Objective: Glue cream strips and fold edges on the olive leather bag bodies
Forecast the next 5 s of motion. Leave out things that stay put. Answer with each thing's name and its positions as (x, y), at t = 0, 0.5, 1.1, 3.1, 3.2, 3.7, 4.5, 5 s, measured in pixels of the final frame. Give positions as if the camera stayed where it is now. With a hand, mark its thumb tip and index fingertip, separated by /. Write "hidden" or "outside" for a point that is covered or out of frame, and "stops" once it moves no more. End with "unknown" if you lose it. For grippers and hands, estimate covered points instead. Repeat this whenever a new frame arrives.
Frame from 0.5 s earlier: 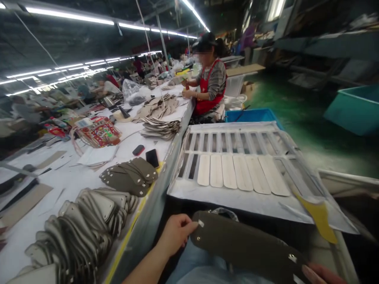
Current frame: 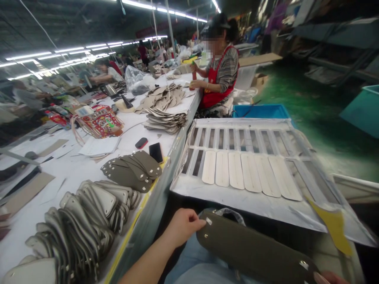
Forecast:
olive oblong leather panel with studs: (255, 248) (254, 251) (251, 253) (252, 252) (256, 252) (252, 257) (255, 256) (250, 252)
left hand: (204, 221)/(198, 227) (207, 222)/(199, 228) (209, 226)/(195, 232) (209, 225)/(214, 213) (258, 266)/(266, 233) outside/(308, 267) outside/(315, 268) outside/(324, 271)

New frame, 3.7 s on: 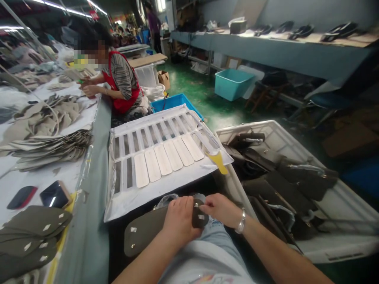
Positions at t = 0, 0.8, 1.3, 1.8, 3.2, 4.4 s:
left hand: (198, 226)/(194, 202) (206, 227)/(197, 200) (206, 232)/(198, 199) (114, 242)/(114, 253) (112, 244)/(110, 246) (201, 229)/(192, 203)
right hand: (201, 207)/(209, 213) (203, 207)/(210, 211) (202, 208)/(210, 212) (142, 250)/(130, 220) (130, 255)/(123, 221) (198, 203)/(192, 198)

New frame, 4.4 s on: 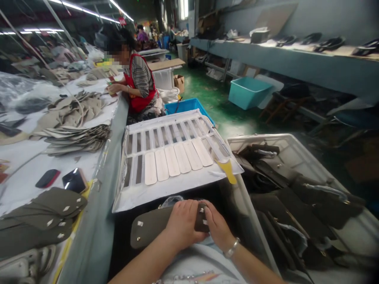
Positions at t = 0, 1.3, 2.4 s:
olive oblong leather panel with studs: (166, 223) (163, 222) (136, 230)
left hand: (207, 235)/(201, 207) (123, 226)/(132, 213) (122, 215)/(134, 212)
right hand: (206, 208)/(200, 203) (140, 249)/(133, 218) unknown

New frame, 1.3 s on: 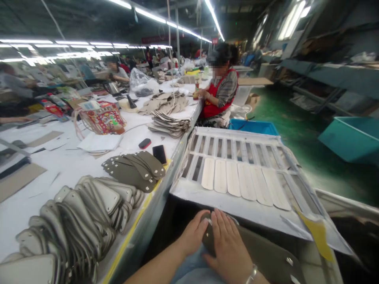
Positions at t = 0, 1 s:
olive oblong leather panel with studs: (255, 252) (220, 237)
left hand: (209, 224)/(213, 216) (212, 214)/(217, 216)

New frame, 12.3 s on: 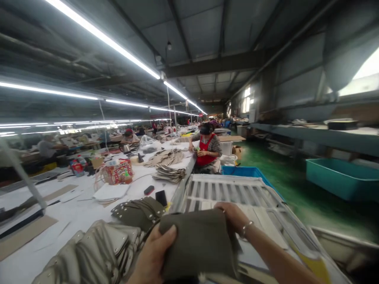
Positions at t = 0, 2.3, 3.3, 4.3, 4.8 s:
olive leather bag body: (198, 245) outside (244, 283) stops
left hand: (175, 226)/(178, 217) (199, 237)/(205, 259) (200, 262)/(200, 265) (203, 254)/(198, 266) (201, 258)/(197, 262)
right hand: (219, 212)/(217, 215) (277, 276)/outside (281, 283)/outside outside unknown

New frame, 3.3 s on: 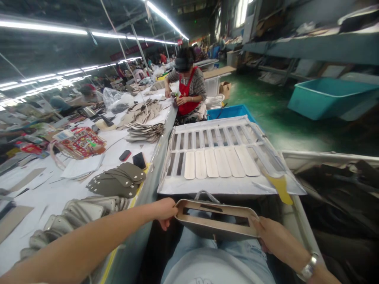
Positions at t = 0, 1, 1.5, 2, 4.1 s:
olive leather bag body: (216, 220) (217, 218) (216, 217) (210, 219) (208, 199)
left hand: (175, 215)/(174, 218) (178, 208)/(174, 217) (176, 210)/(172, 216) (178, 211)/(171, 218) (188, 168)/(188, 170)
right hand: (250, 215)/(256, 235) (254, 223)/(257, 233) unknown

